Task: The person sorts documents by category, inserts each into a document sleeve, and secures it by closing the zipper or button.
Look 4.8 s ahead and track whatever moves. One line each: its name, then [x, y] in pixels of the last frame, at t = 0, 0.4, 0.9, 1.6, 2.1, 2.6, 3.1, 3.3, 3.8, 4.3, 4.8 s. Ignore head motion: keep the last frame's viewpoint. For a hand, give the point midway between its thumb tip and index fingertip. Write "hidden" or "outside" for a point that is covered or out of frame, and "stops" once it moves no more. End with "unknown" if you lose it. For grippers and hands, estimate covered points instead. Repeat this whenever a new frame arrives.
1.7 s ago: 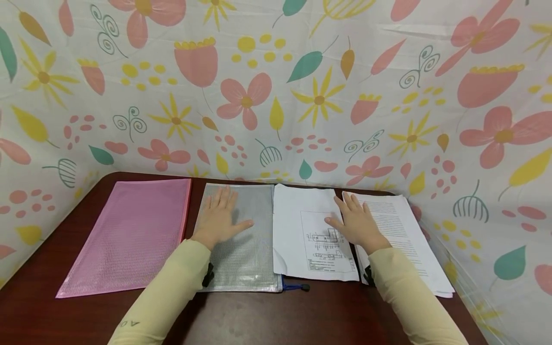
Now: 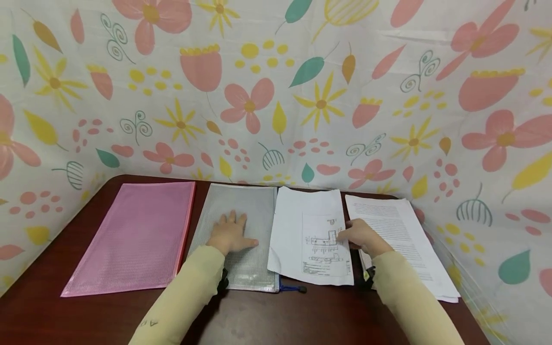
white sheets with technical drawing: [310, 236] [322, 228] [333, 226] [328, 236] [311, 220] [312, 222] [309, 223] [310, 225] [309, 225] [307, 224] [304, 225]
left hand: [260, 228] [276, 240] [280, 245] [276, 239] [281, 238] [285, 255] [280, 244] stops
right hand: [348, 233] [364, 225] [376, 224] [364, 227] [350, 213] [349, 213] [349, 217] [350, 217] [350, 220] [348, 219] [344, 220]

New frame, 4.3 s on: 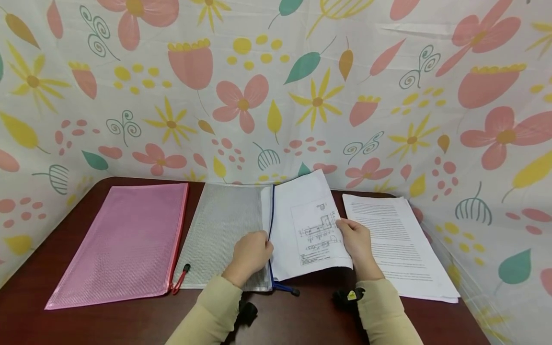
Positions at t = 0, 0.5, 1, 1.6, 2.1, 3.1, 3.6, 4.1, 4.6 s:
white sheets with technical drawing: [304, 226] [301, 227] [301, 228] [299, 226] [295, 227] [291, 228] stops
left hand: [275, 247] [276, 246] [277, 243] [280, 242] [281, 242] [285, 243] stops
right hand: [346, 220] [342, 221] [344, 224] [342, 221] [338, 221] [333, 223] stops

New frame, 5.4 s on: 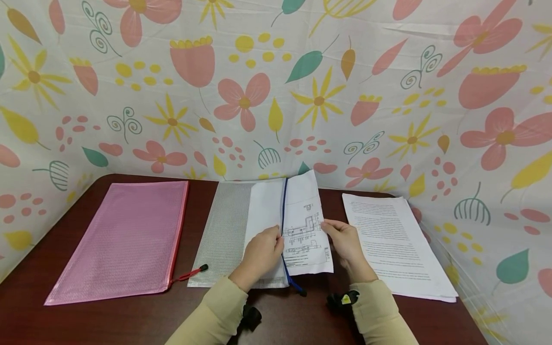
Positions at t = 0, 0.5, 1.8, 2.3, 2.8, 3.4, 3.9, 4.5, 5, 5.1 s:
white sheets with technical drawing: [286, 227] [281, 228] [279, 230] [274, 230] [268, 230] [261, 230] [255, 230] [250, 231] stops
right hand: [330, 222] [326, 223] [322, 226] [318, 226] [312, 225] [303, 225] [297, 226] [300, 223] [303, 280] [304, 283]

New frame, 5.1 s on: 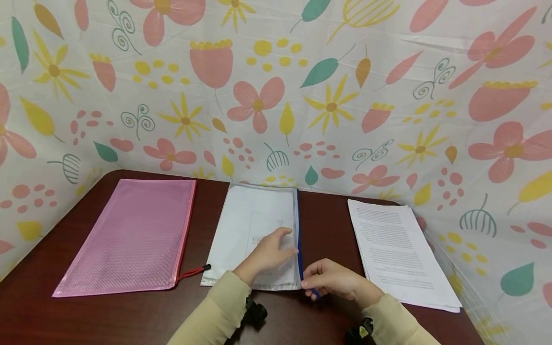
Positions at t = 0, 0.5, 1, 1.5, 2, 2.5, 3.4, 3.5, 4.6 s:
left hand: [304, 240] [304, 268] [302, 273] stops
right hand: [311, 286] [317, 291] [316, 288] [314, 285] [313, 275] [313, 271] [312, 259] [312, 258] [311, 246]

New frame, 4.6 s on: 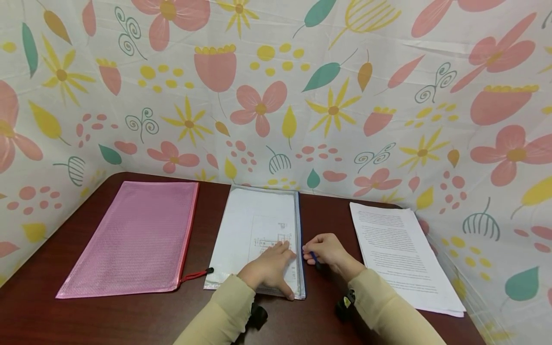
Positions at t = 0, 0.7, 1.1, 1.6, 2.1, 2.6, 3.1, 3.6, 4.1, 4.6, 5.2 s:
right hand: [313, 249] [313, 241] [312, 236] [312, 231] [311, 226] [311, 220] [311, 214] [311, 208] [310, 202] [311, 192] [313, 184]

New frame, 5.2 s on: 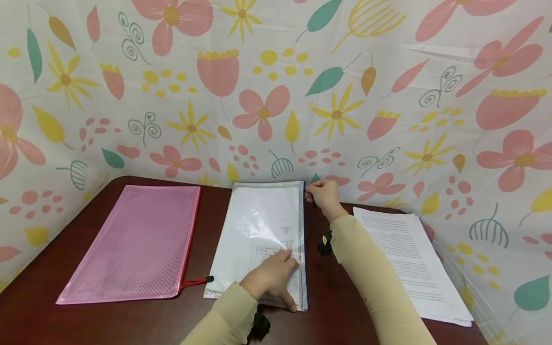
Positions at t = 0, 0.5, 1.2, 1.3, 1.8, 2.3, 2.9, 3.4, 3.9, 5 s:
white sheets with technical drawing: [260, 241] [260, 241] [260, 241] [260, 241] [260, 241] [272, 247] [290, 248] [303, 248] [317, 250] [317, 250]
clear mesh sleeve with blue zipper: [262, 241] [262, 242] [262, 246] [261, 246] [262, 246] [271, 246] [291, 248] [304, 249] [318, 251] [319, 251]
left hand: [306, 288] [305, 288] [306, 288] [306, 287] [307, 287] [317, 285] [339, 288] [353, 290] [370, 292] [284, 234]
right hand: [315, 188] [316, 182] [317, 200] [317, 202] [321, 209] [344, 222] [382, 240] [412, 253] [432, 258] [436, 266]

